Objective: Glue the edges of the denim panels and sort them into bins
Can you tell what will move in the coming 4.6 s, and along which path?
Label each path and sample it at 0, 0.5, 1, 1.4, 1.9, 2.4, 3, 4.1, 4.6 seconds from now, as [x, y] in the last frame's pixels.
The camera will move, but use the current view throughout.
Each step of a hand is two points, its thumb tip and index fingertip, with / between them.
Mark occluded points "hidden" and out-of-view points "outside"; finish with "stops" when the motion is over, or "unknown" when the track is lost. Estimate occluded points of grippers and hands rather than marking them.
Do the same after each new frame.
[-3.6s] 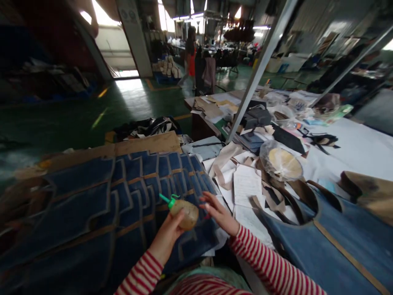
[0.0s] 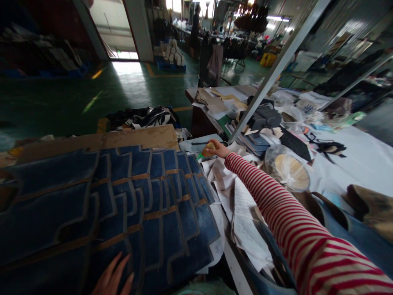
glue bottle with green nozzle: [209, 150] [215, 162] [218, 167] [221, 175] [226, 184] [231, 189] [222, 179] [217, 171] [216, 167]
right hand: [207, 151]/[207, 143] [215, 163]/[213, 155] [218, 169]/[216, 160] [221, 178]/[218, 168] [227, 186]/[223, 176] [233, 195]/[230, 181] [223, 183]/[223, 171] [218, 177]/[218, 165] [215, 173]/[216, 161]

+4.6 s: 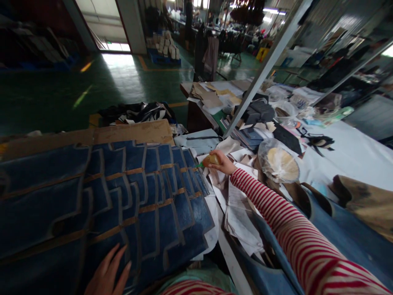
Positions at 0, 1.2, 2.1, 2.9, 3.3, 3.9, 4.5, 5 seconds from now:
glue bottle with green nozzle: [210, 161] [204, 150] [206, 159] [213, 176] [217, 181] [223, 190] [230, 208] [230, 210]
right hand: [210, 166]/[210, 155] [203, 149]/[202, 142] [205, 161]/[204, 151] [213, 178]/[209, 167] [217, 183]/[213, 172] [224, 196]/[219, 183] [231, 213]/[224, 198] [234, 220]/[228, 202]

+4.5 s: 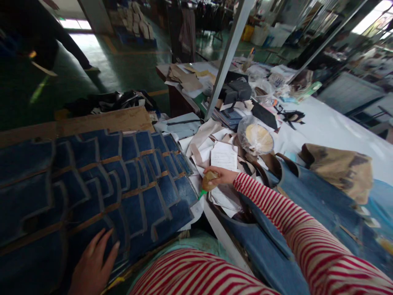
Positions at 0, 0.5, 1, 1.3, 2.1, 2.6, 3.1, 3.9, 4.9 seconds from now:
glue bottle with green nozzle: [209, 181] [210, 182] [206, 172] [207, 178] [195, 162] [190, 155] [184, 145] [191, 162] [185, 156]
right hand: [211, 184]/[205, 174] [213, 190]/[208, 176] [207, 179]/[204, 167] [208, 184]/[204, 171] [196, 168]/[194, 156] [190, 161]/[188, 150] [183, 150]/[183, 139] [191, 164]/[188, 154] [185, 160]/[183, 149]

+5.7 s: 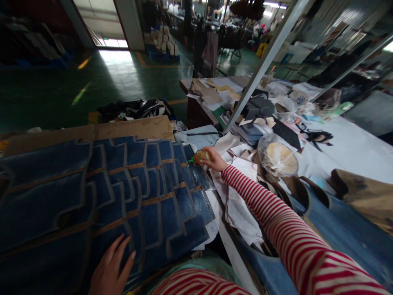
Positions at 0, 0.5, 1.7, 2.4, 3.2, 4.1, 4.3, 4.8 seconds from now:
glue bottle with green nozzle: [201, 157] [197, 151] [192, 140] [195, 148] [199, 155] [206, 172] [208, 175] [204, 175]
left hand: [132, 255]/[131, 239] [131, 254]/[131, 239] [130, 255]/[130, 239] [131, 254]/[130, 239] [131, 255]/[130, 239] [60, 248]/[82, 224] [90, 242]/[94, 228] [126, 255]/[125, 241]
right hand: [201, 162]/[201, 151] [197, 156]/[197, 146] [191, 141]/[191, 133] [194, 149]/[194, 141] [199, 156]/[199, 148] [208, 175]/[204, 166] stops

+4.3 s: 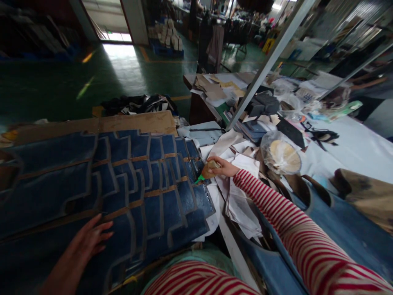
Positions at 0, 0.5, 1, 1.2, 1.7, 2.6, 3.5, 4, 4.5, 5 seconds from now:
glue bottle with green nozzle: [209, 170] [206, 169] [200, 159] [201, 164] [197, 151] [192, 147] [198, 161] [199, 165] [204, 177] [209, 191]
left hand: [96, 228]/[99, 215] [130, 242]/[128, 230] stops
right hand: [210, 173]/[207, 162] [208, 172]/[207, 160] [200, 165]/[200, 153] [200, 169]/[199, 156] [196, 155]/[197, 144] [191, 149]/[193, 141] [198, 161]/[197, 154] [199, 167]/[198, 157] [204, 179]/[201, 168] [210, 197]/[204, 184]

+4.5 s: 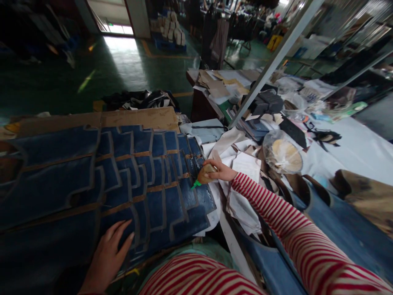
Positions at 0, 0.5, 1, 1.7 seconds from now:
glue bottle with green nozzle: [206, 174] [211, 188] [215, 190] [213, 182]
right hand: [206, 176]/[203, 165] [212, 194]/[206, 180] [218, 197]/[213, 182] [215, 187]/[212, 174]

